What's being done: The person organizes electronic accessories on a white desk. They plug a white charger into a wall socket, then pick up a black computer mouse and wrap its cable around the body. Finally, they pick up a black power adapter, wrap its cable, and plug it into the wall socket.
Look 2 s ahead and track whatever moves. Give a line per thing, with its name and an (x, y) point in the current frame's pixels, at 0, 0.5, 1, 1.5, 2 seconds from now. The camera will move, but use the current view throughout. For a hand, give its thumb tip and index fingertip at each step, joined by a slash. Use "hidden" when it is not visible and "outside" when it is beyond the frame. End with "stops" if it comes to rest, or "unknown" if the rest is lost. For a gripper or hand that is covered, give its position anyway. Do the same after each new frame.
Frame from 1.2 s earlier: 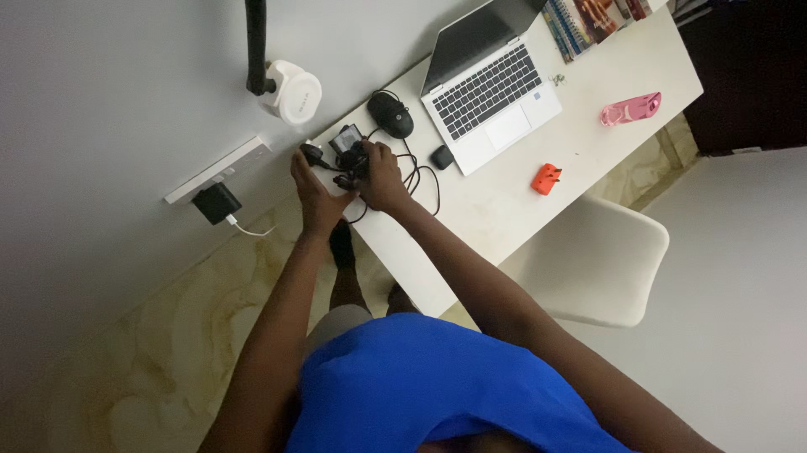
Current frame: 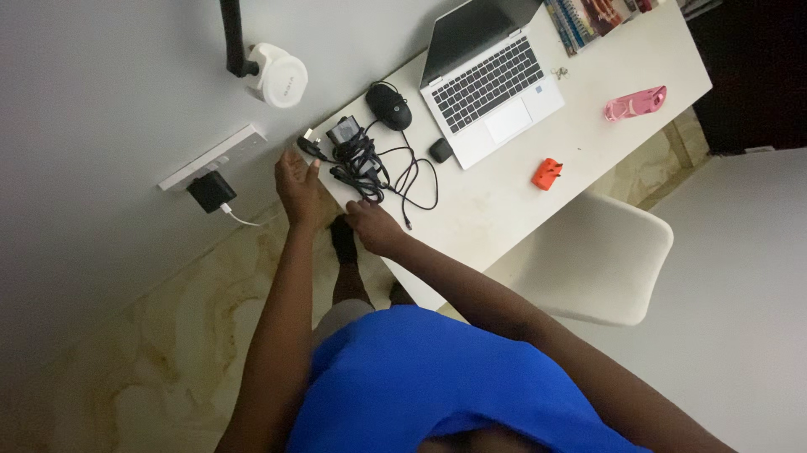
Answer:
black power adapter with cable: (353, 159) (349, 160) (349, 158) (345, 151) (335, 158)
left hand: (318, 161)/(293, 151) (297, 179)/(289, 177) (327, 178)/(323, 177) (324, 185)/(318, 187) (325, 205)/(318, 208)
right hand: (356, 226)/(345, 220) (346, 236)/(338, 206) (333, 220)/(333, 186) (405, 246)/(401, 231) (459, 266)/(456, 259)

